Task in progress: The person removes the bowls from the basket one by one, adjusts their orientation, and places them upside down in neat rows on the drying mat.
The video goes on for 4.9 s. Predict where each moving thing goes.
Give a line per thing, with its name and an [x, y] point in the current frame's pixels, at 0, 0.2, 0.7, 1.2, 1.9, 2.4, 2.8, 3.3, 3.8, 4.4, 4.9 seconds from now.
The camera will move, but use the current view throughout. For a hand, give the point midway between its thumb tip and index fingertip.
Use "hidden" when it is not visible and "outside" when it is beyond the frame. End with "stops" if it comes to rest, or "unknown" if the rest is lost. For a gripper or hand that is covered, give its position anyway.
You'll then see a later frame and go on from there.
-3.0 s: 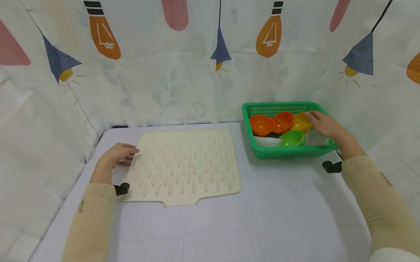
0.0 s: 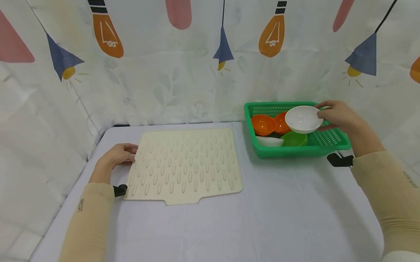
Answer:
white bowl: [304, 119] [295, 118] [272, 120] [245, 130] [225, 146] [220, 148] [219, 149] [218, 148] [215, 148] stops
left hand: [128, 155] [128, 155] [127, 155] [127, 155] [127, 155] [127, 156] [129, 149] [150, 139] [183, 141] [194, 143] [194, 144]
right hand: [312, 110] [303, 110] [278, 114] [251, 124] [230, 139] [226, 142] [224, 143] [223, 142] [221, 143] stops

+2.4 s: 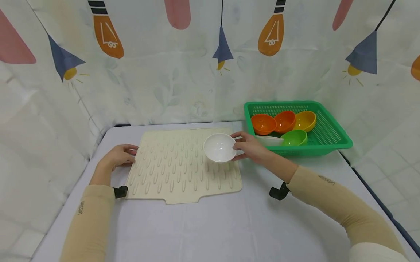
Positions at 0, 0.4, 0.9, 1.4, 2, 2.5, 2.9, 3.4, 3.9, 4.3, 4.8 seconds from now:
white bowl: [220, 148] [219, 148] [217, 148] [215, 148] [213, 148] [213, 148] [213, 148] [211, 147] [213, 147] [215, 150] [215, 151]
left hand: [128, 155] [129, 148] [150, 138] [183, 141] [194, 143] [193, 144] [193, 144] [193, 145] [198, 153] [201, 160] [205, 161]
right hand: [225, 141] [224, 142] [223, 142] [220, 142] [218, 143] [218, 144] [219, 139] [218, 139] [218, 138] [214, 138] [212, 142]

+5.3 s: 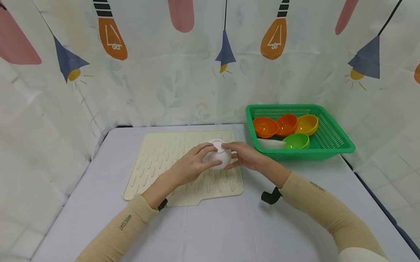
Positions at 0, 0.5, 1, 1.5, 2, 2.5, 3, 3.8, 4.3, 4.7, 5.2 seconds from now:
white bowl: [217, 154] [216, 154] [215, 154] [213, 152] [212, 150] [209, 151] [197, 147] [175, 142] [166, 145] stops
left hand: [207, 164] [207, 158] [206, 159] [203, 157] [201, 155] [198, 155] [185, 149] [162, 144] [154, 147] stops
right hand: [214, 147] [214, 148] [215, 145] [214, 151] [212, 148] [207, 151] [192, 148] [168, 142] [161, 145] [162, 144] [167, 146]

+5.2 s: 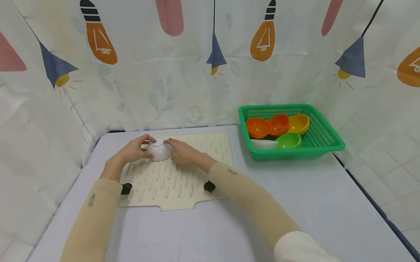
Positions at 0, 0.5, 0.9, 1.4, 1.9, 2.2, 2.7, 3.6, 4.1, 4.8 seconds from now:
left hand: [146, 150] [147, 146] [139, 143] [126, 152] [123, 160] stops
right hand: [160, 149] [170, 154] [178, 158] [192, 158] [210, 144] [224, 131] [255, 108] [302, 104] [302, 115] [295, 120]

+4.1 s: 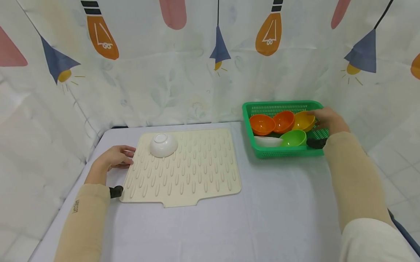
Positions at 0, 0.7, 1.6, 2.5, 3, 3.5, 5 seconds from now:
yellow bowl: [304, 121] [298, 121] [304, 116] [300, 102] [277, 103] [256, 111] [217, 148]
right hand: [308, 112] [301, 117] [309, 108] [307, 94] [286, 94] [266, 104] [223, 141]

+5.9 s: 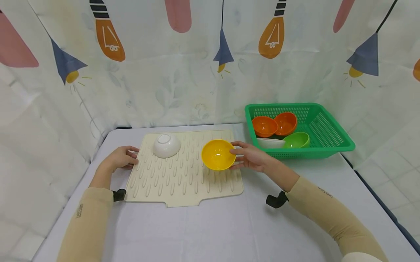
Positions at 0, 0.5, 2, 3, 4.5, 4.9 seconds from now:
left hand: [129, 157] [134, 143] [198, 151] [192, 149] [202, 171] [204, 169]

